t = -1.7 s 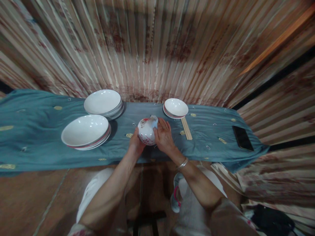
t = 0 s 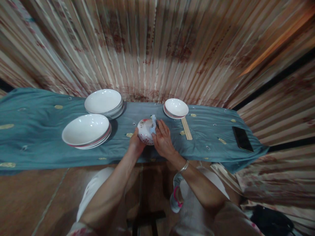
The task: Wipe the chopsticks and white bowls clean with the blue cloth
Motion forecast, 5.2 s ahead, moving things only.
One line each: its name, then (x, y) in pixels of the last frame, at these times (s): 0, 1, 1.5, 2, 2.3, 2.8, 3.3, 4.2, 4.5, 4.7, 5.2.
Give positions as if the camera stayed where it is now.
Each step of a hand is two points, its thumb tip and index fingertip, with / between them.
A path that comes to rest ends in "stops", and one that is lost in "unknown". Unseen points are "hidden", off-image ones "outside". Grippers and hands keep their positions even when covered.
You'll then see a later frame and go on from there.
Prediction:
small white floral bowl: (146, 132) (147, 131) (152, 124) (153, 127) (154, 129) (159, 131) (168, 115) (177, 105) stops
light blue cloth: (153, 126) (155, 130) (163, 133) (168, 136) (169, 141) (173, 145) (180, 129) (183, 120) stops
left hand: (137, 128)/(144, 123) (138, 127)/(145, 122) (155, 129)/(152, 125) (157, 139)/(161, 136) (155, 141)/(161, 140) (154, 135)/(149, 124) (160, 118)/(154, 114) (165, 103)/(166, 100) (166, 104)/(166, 101) (167, 105)/(166, 101) (166, 104)/(160, 100)
right hand: (152, 134)/(153, 125) (154, 138)/(152, 129) (165, 128)/(159, 128) (169, 125)/(165, 126) (165, 130)/(164, 130) (169, 134)/(167, 135) (181, 119)/(178, 117) (186, 110)/(185, 110) stops

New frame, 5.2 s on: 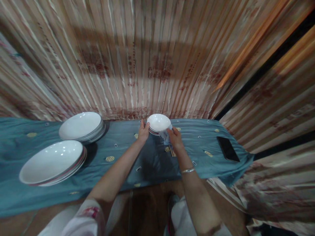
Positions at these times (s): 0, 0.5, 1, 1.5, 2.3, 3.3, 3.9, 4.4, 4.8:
larger white floral bowl: (52, 162) (52, 162) (52, 162) (50, 163) (14, 168) (124, 162) (126, 160) stops
light blue cloth: (166, 137) (134, 154) (101, 180) (82, 176) (71, 181) (128, 162) (128, 159) (126, 161) (113, 156)
left hand: (149, 122)/(143, 118) (123, 146)/(118, 139) (39, 171)/(3, 169) (42, 172)/(30, 166) (14, 180)/outside (115, 166)/(117, 150) (114, 159)/(118, 149) (111, 152)/(117, 149) (110, 153)/(117, 150)
right hand: (166, 128)/(166, 127) (130, 145)/(131, 146) (98, 175)/(98, 157) (74, 173)/(80, 149) (73, 171)/(74, 147) (126, 160)/(122, 149) (126, 164)/(124, 158) (124, 170)/(121, 167) (116, 166)/(110, 156)

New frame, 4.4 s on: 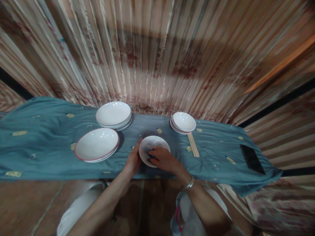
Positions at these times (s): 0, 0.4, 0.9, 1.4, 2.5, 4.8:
light blue cloth: (153, 152) (142, 145) (145, 139) (153, 140) (163, 155) (154, 147)
right hand: (151, 160)/(147, 156) (145, 155)/(139, 145) (149, 143)/(145, 135) (156, 139)/(154, 135) (168, 159)/(165, 154) (158, 147)/(156, 148)

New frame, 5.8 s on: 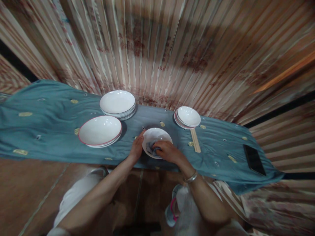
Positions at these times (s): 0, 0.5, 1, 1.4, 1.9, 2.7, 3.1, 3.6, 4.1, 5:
light blue cloth: (152, 147) (148, 143) (149, 140) (151, 139) (154, 142) (152, 148) (147, 145) (148, 135) (156, 133) (168, 146)
right hand: (157, 150)/(152, 150) (151, 145)/(148, 144) (152, 141)/(150, 140) (156, 139)/(153, 140) (159, 142)/(156, 142) (155, 149)/(152, 150) (149, 144)/(143, 136) (150, 136)/(146, 131) (158, 134)/(154, 129) (172, 143)/(166, 141)

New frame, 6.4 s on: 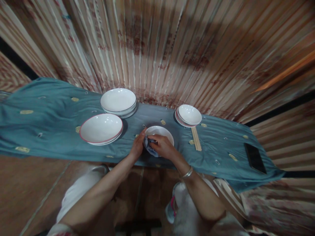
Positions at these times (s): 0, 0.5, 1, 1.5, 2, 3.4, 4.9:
light blue cloth: (151, 147) (153, 140) (159, 143) (155, 148) (152, 145) hidden (157, 129)
left hand: (144, 132)/(148, 128) (144, 133)/(147, 129) (145, 133)/(148, 129) (145, 133)/(148, 129) (144, 133)/(148, 129) (164, 156)/(168, 151) (160, 132)/(159, 131)
right hand: (151, 143)/(145, 140) (155, 137)/(152, 135) (161, 140)/(159, 141) (156, 146)/(152, 147) (153, 144)/(148, 139) unknown

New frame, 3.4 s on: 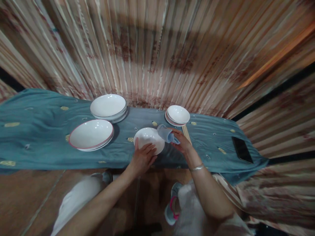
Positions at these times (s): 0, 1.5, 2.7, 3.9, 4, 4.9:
light blue cloth: hidden (146, 130) (161, 131) (154, 138) (152, 138) (144, 137)
left hand: (155, 156)/(159, 151) (149, 133)/(148, 132) (141, 129)/(144, 126) (141, 129)/(145, 126) (141, 129)/(145, 126) (138, 130)/(148, 128)

